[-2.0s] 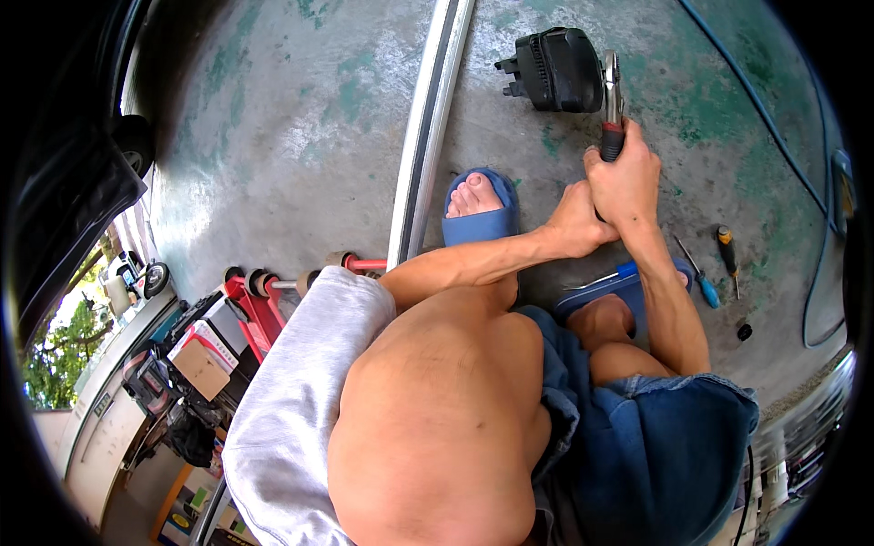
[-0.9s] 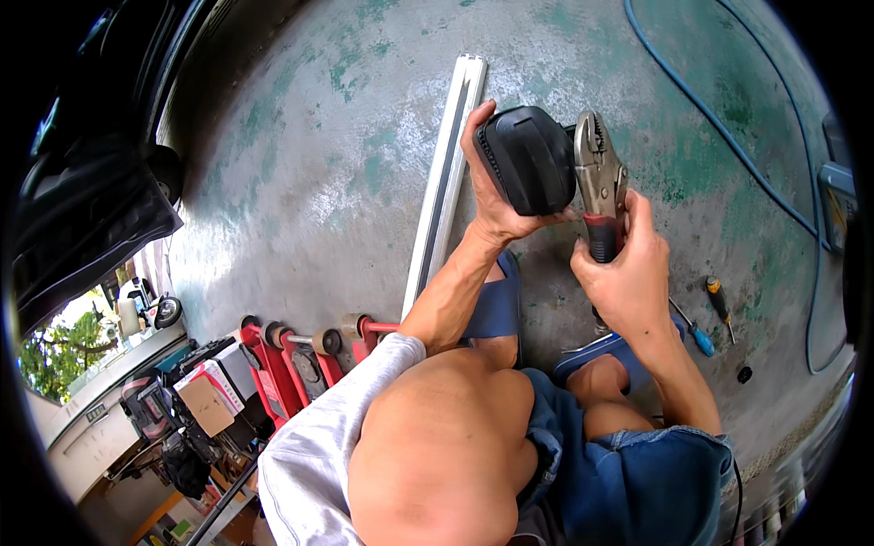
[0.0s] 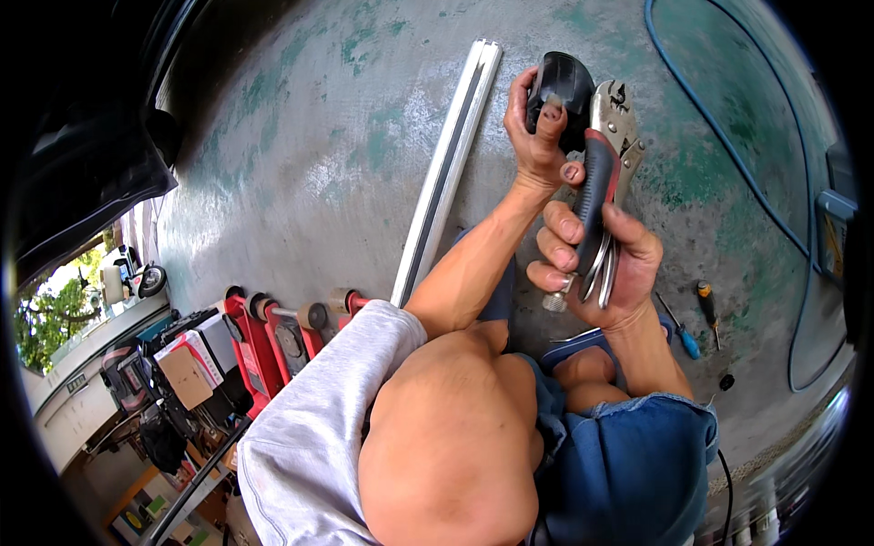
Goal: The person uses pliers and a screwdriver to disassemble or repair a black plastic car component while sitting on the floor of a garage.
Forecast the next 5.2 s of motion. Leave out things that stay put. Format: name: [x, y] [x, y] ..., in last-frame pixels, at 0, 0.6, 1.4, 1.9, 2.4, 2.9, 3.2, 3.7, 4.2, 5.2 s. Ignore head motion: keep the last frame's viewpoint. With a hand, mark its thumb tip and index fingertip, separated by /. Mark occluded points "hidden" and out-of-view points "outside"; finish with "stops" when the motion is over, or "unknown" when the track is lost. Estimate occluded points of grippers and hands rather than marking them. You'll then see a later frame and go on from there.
black plastic car component: [563, 93] [592, 86] [575, 92] [582, 104] [585, 93] [563, 121] [554, 144] [551, 165] [551, 171] [558, 157]
locking pliers with red and black grip: [604, 177] [623, 177] [616, 187] [622, 198] [630, 202] [621, 219] [615, 228] [607, 237] [600, 220] [595, 213]
left hand: [551, 108]/[544, 70] [553, 105]/[572, 80] [534, 97]/[558, 64] [549, 98]/[571, 75] [565, 110]/[569, 57] [509, 122]/[552, 77] [554, 114]/[575, 100] [567, 140]/[566, 137] [559, 136]/[549, 149] [577, 168]/[538, 128]
right hand: [614, 200]/[571, 173] [623, 178]/[584, 189] [605, 200]/[586, 233] [604, 224]/[596, 256] [623, 231]/[599, 265] [599, 284]/[590, 270] [612, 294]/[593, 287] [588, 296]/[588, 263] [604, 268]/[615, 222] [608, 260]/[618, 242]

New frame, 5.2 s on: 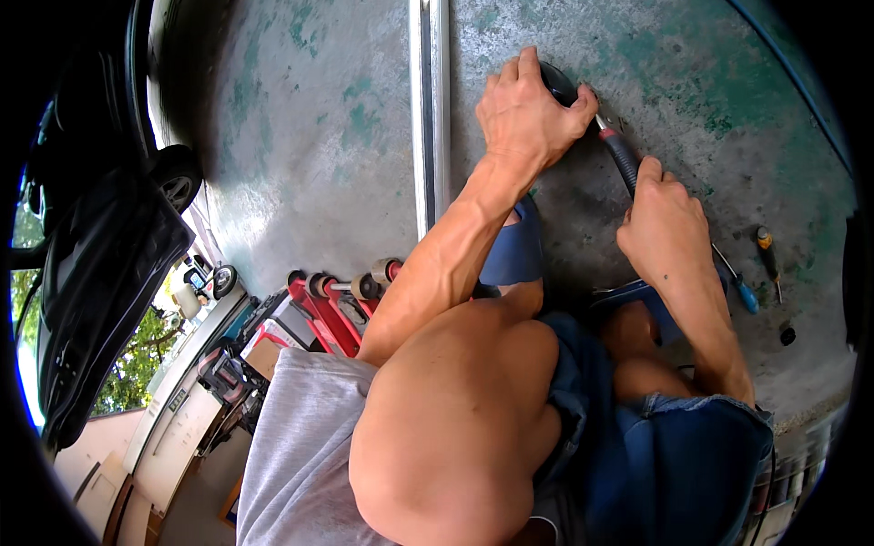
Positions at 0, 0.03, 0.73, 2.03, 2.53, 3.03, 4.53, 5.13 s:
black plastic car component: [557, 85] [558, 85] [543, 93] [540, 92] [546, 91] [536, 120] [537, 115] [519, 80]
locking pliers with red and black grip: [619, 150] [619, 151] [601, 152] [594, 164] [596, 163] [601, 156] [592, 150] [570, 143]
left hand: [583, 96]/[523, 54] [584, 95]/[524, 54] [563, 91]/[525, 66] [559, 96]/[534, 67] [564, 96]/[537, 67] [543, 73]/[539, 90] [529, 69]/[525, 76] [537, 76]/[508, 58]
right hand: [641, 211]/[652, 186] [642, 211]/[652, 186] [621, 227]/[639, 174] [615, 230]/[626, 174] [617, 229]/[630, 175] [621, 213]/[631, 161] [609, 218]/[626, 203] [587, 224]/[608, 191]

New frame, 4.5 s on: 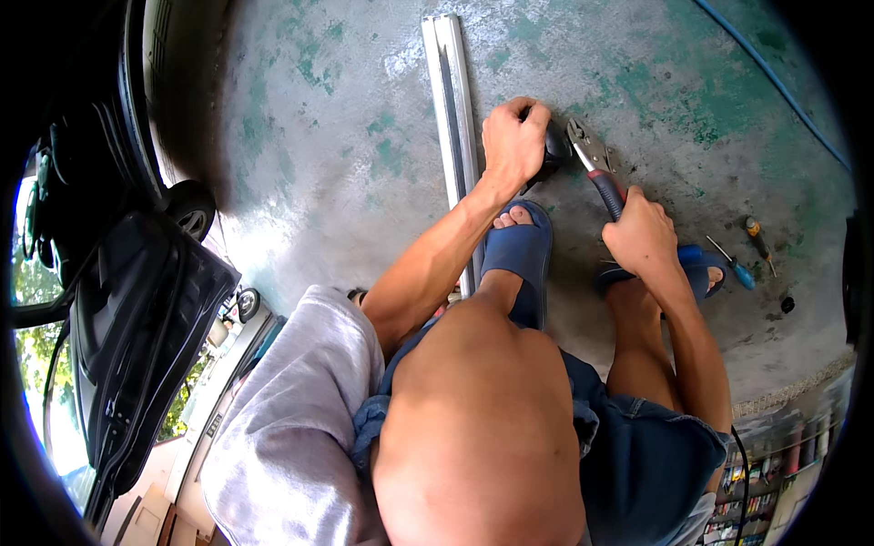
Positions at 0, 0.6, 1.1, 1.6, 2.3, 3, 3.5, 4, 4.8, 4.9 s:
black plastic car component: [552, 146] [532, 113] [537, 120] [532, 119] [532, 118] [531, 118] [528, 130] [554, 129] [539, 128] [533, 126]
locking pliers with red and black grip: [599, 171] [582, 168] [584, 174] [583, 174] [585, 173] [588, 167] [597, 167] [631, 205] [600, 179] [591, 172]
left hand: [542, 107]/[537, 109] [548, 110]/[519, 91] [547, 115]/[530, 99] [541, 115]/[529, 102] [543, 114]/[531, 100] [552, 119]/[513, 86] [561, 153]/[494, 112] [585, 164]/[531, 100] [564, 153]/[524, 107] [558, 152]/[520, 105]
right hand: [618, 229]/[632, 213] [601, 238]/[616, 205] [608, 239]/[614, 211] [609, 231]/[610, 204] [609, 230]/[610, 201] [613, 222]/[617, 196] [617, 237]/[622, 209] [654, 253]/[640, 222] [652, 231]/[649, 218] [647, 231]/[645, 219]

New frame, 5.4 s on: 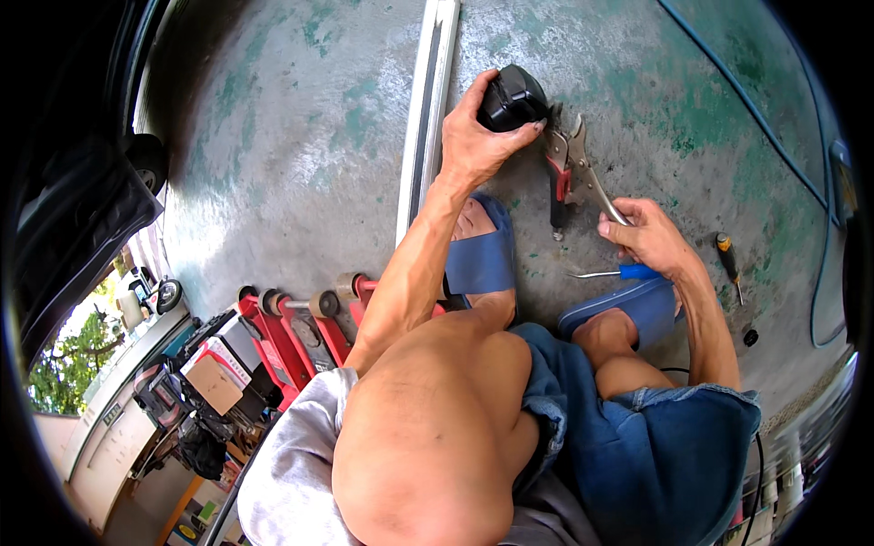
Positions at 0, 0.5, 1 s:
black plastic car component: [513, 100] [520, 110] [517, 124]
locking pliers with red and black grip: [571, 167] [633, 166] [615, 169]
left hand: [536, 126]/[497, 78] [495, 111]/[530, 75] [478, 92]/[541, 93]
right hand: [605, 231]/[610, 232] [640, 229]/[654, 230] [620, 204]/[645, 150]

